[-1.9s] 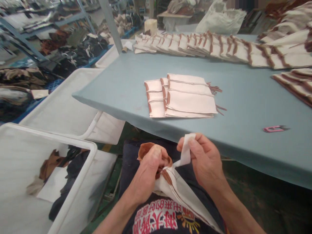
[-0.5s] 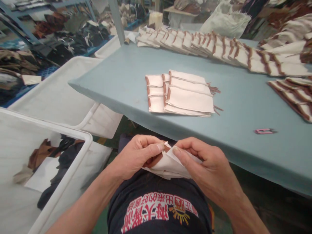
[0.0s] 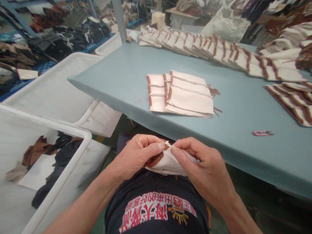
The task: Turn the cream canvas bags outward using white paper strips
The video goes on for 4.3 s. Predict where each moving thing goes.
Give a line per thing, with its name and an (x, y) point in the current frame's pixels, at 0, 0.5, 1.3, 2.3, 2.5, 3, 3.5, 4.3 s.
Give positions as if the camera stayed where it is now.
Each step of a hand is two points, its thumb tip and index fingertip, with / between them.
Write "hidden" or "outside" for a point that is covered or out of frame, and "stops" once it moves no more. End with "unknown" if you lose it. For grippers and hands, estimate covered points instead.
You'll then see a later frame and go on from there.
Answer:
cream canvas bag with brown trim: (164, 164) (161, 165) (164, 163) (168, 167) (168, 167) (175, 178) (175, 188) (177, 189)
white paper strip: (173, 155) (171, 155) (176, 154) (173, 167) (174, 166) (182, 169) (179, 177) (181, 175)
left hand: (167, 145)/(160, 159) (166, 145)/(160, 159) (165, 150)/(166, 154) (160, 155)/(167, 159) (162, 155)/(171, 158) (167, 156)/(179, 161) (159, 158)/(171, 163) (162, 156)/(170, 158)
right hand: (173, 149)/(172, 155) (171, 148)/(169, 153) (166, 146)/(169, 151) (164, 153)/(169, 155) (165, 152)/(171, 154) (180, 153)/(172, 136) (170, 157)/(182, 158) (172, 156)/(177, 158)

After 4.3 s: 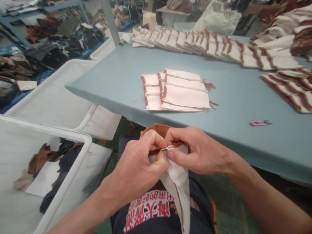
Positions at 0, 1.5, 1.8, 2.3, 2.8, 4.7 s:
cream canvas bag with brown trim: (173, 182) (182, 178) (179, 178) (181, 182) (181, 181) (151, 161)
white paper strip: (176, 169) (175, 169) (177, 168) (179, 170) (187, 175) (175, 171)
left hand: (158, 153)/(165, 153) (159, 155)/(169, 153) (164, 146)/(162, 161) (170, 149)/(164, 165) (175, 156)/(164, 166) (155, 143)/(144, 158)
right hand: (168, 152)/(173, 153) (175, 149)/(177, 159) (176, 148)/(176, 158) (180, 152)/(182, 162) (183, 155)/(183, 164) (185, 190)/(194, 206)

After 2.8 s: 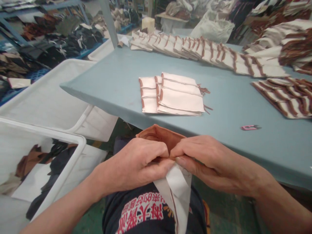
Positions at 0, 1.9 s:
cream canvas bag with brown trim: (173, 185) (145, 164)
white paper strip: (178, 179) (168, 174)
left hand: (167, 160)/(157, 170) (149, 146)/(138, 161)
right hand: (175, 159)/(175, 167) (178, 194)/(186, 210)

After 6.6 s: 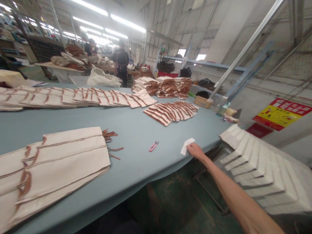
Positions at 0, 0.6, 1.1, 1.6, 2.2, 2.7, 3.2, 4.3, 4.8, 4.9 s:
white paper strip: (187, 146) (134, 179) (108, 188) (108, 203) (116, 182) (134, 162) (113, 177) (105, 168) (100, 189) (99, 196)
cream canvas bag with brown trim: (68, 158) (68, 158) (68, 158) (68, 158) (68, 158) (68, 158) (68, 158) (83, 135) (104, 223) (100, 230)
right hand: (183, 146)/(185, 145) (138, 185)/(141, 191) (119, 199)/(116, 207) (109, 186)/(108, 202) (106, 178)/(112, 186) (129, 160)/(133, 168) (103, 163)/(108, 165) (104, 171)/(105, 171) unknown

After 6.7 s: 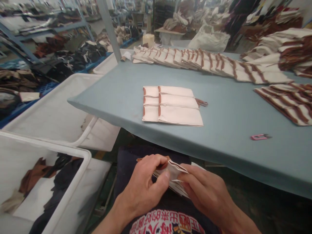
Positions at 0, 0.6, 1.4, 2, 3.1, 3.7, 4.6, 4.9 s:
white paper strip: (196, 166) (182, 171) (181, 175) hidden hidden (177, 160) (170, 157) hidden
cream canvas bag with brown trim: (174, 175) (163, 176) (158, 179) (157, 179) (158, 180) (164, 194) stops
left hand: (166, 171)/(169, 173) (165, 174)/(165, 177) (156, 173)/(157, 180) (158, 174)/(161, 181) (156, 164)/(157, 180) (154, 178)/(156, 185) (154, 177)/(153, 190) (156, 175)/(151, 190)
right hand: (184, 177)/(179, 180) (175, 184)/(170, 187) (168, 188)/(165, 193) (166, 195)/(160, 199) (161, 190)/(157, 197) (179, 165)/(172, 164) (163, 176)/(162, 181) (163, 174)/(167, 178)

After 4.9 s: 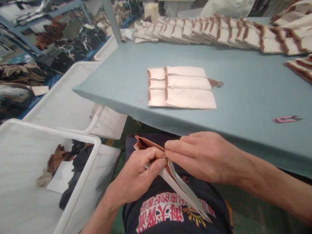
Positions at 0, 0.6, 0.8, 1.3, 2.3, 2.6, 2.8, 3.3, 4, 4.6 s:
white paper strip: hidden hidden hidden (169, 155) (178, 150) (176, 140) (179, 146) (172, 159) (171, 157) (178, 170)
cream canvas bag with brown trim: (171, 177) (175, 183) (173, 185) (173, 170) (174, 175) (168, 172) (169, 175) (166, 174) (166, 176) (172, 183)
left hand: (164, 158)/(159, 172) (167, 165)/(160, 174) (165, 160)/(158, 174) (171, 157)/(172, 163) (172, 156)/(169, 161) (170, 149)/(164, 153) (175, 154)/(170, 160) (172, 150)/(170, 145) (170, 150)/(171, 161) (177, 161)/(177, 176)
right hand: (173, 156)/(175, 161) (170, 155)/(175, 162) (167, 152)/(167, 159) (175, 151)/(172, 158) (178, 142)/(173, 133) (178, 137)/(174, 124) (176, 138)/(171, 128) (169, 156)/(157, 141) (187, 144)/(186, 148) (171, 153)/(168, 155)

